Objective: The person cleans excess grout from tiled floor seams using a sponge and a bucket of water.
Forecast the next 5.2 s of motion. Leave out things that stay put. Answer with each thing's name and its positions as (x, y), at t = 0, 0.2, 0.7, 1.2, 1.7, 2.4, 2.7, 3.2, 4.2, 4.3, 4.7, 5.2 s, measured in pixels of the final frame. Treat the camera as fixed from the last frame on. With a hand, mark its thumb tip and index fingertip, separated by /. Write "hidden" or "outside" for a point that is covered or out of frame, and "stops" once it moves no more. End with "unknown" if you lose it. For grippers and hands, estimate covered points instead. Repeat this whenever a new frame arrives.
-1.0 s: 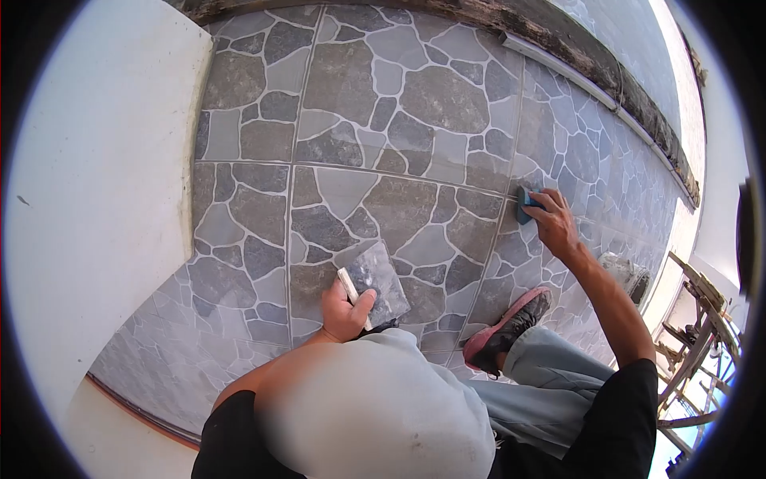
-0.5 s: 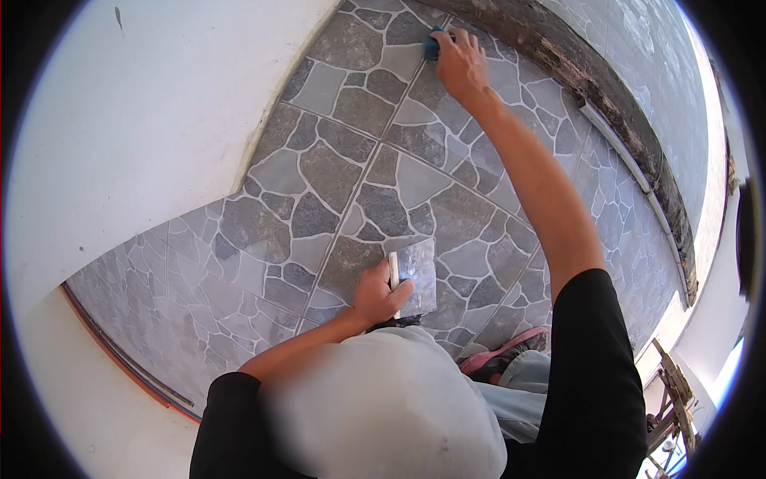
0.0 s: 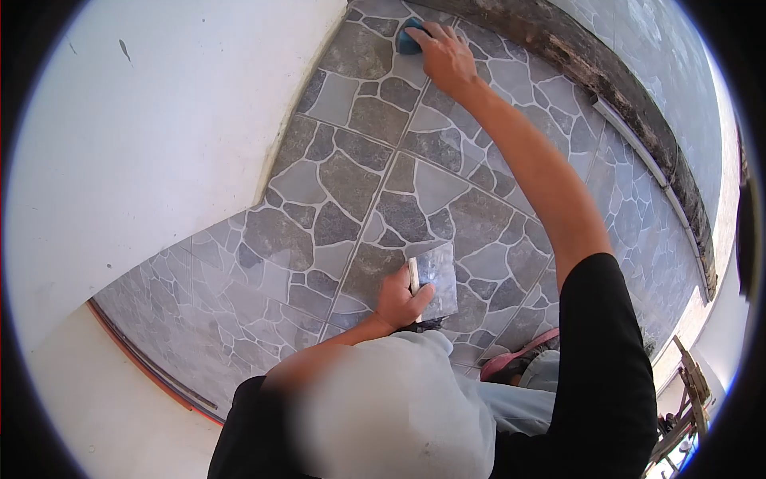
blue sponge: (410, 37) (378, 74) (595, 269) (537, 134) (600, 151) (605, 134) (571, 217) (545, 277) (609, 146) (611, 128) (591, 160) (570, 269)
metal scraper with white stick: (431, 280) (430, 281) (437, 282) (433, 279) (429, 267) (439, 253) (425, 256) (428, 269) (435, 278) stops
right hand: (418, 64)/(399, 47) (391, 94)/(379, 83) (589, 279)/(589, 265) (543, 157)/(542, 145) (602, 166)/(601, 149) (603, 154)/(602, 137) (577, 226)/(575, 209) (557, 281)/(550, 267) (603, 158)/(604, 144) (607, 146)/(608, 133) (594, 175)/(592, 161) (575, 279)/(571, 268)

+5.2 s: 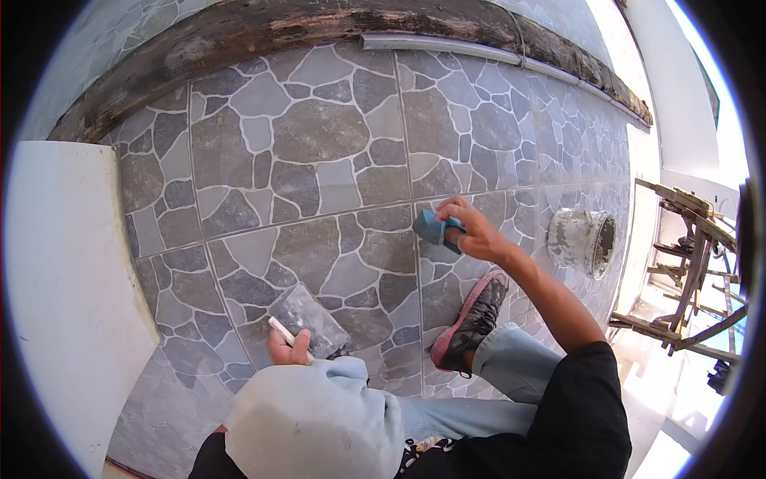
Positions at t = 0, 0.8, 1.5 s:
blue sponge: (436, 229) (377, 213) (431, 63)
right hand: (449, 235)/(436, 227) (406, 218)/(393, 202) (428, 87)/(421, 62)

